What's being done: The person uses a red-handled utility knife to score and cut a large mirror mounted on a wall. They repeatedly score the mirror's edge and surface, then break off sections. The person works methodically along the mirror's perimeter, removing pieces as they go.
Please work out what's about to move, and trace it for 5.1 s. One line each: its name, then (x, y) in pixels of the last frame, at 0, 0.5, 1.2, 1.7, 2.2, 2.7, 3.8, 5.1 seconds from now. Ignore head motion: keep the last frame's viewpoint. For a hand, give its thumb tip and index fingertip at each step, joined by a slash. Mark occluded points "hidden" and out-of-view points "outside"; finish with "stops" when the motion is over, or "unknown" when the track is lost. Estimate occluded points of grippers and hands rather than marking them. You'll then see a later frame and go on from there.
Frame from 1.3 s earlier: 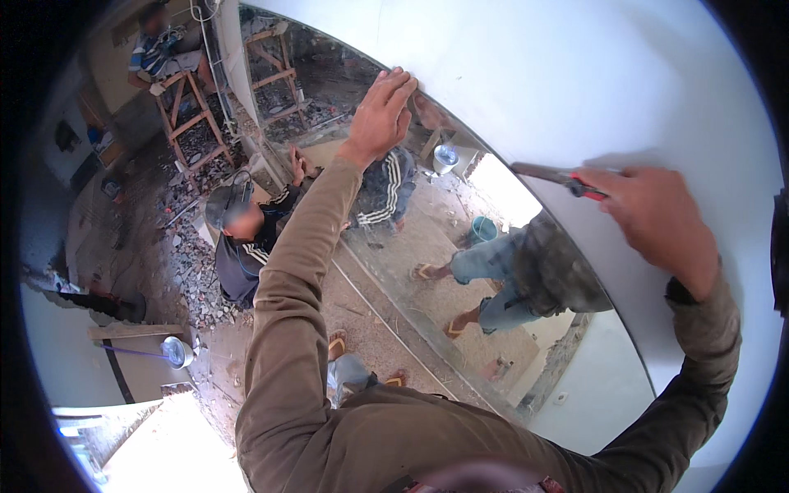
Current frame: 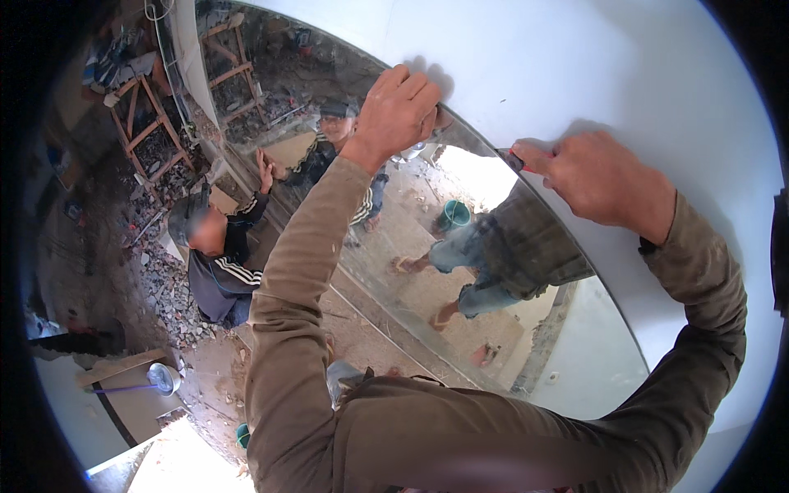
red-handled utility knife: (518, 160) (583, 226) (583, 158) (512, 143) (536, 172) (616, 187) (532, 169) (446, 361)
left hand: (427, 103)/(431, 97) (435, 97)/(431, 99) (436, 99)/(435, 96) (436, 98)/(433, 98) (424, 98)/(427, 92) (418, 94)/(418, 92) (420, 93)/(429, 89) (360, 404)/(346, 393)
right hand: (548, 178)/(519, 148) (614, 239)/(585, 207) (628, 182)/(596, 135) (545, 148)/(510, 121) (576, 199)/(542, 161) (656, 227)/(634, 175) (566, 191)/(535, 159) (452, 376)/(452, 362)

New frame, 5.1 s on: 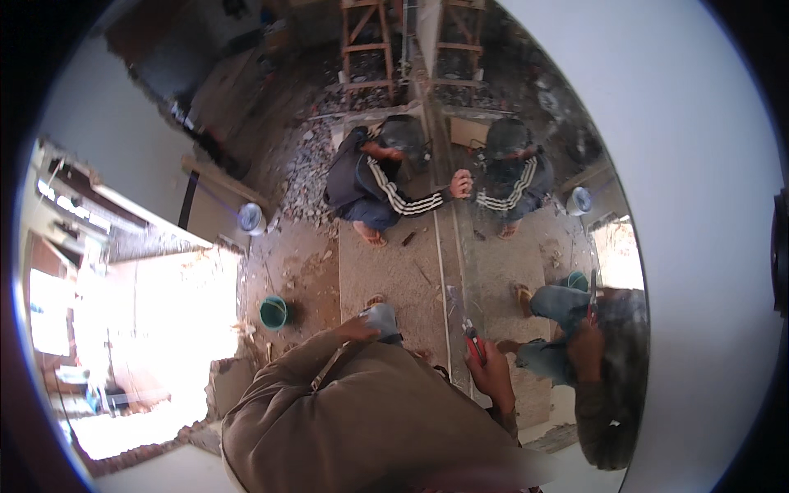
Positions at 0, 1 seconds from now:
red-handled utility knife: (473, 341) (370, 298)
left hand: (380, 329)/(378, 317) (323, 364)/(326, 365)
right hand: (466, 357)/(476, 348) (375, 311)/(377, 301)

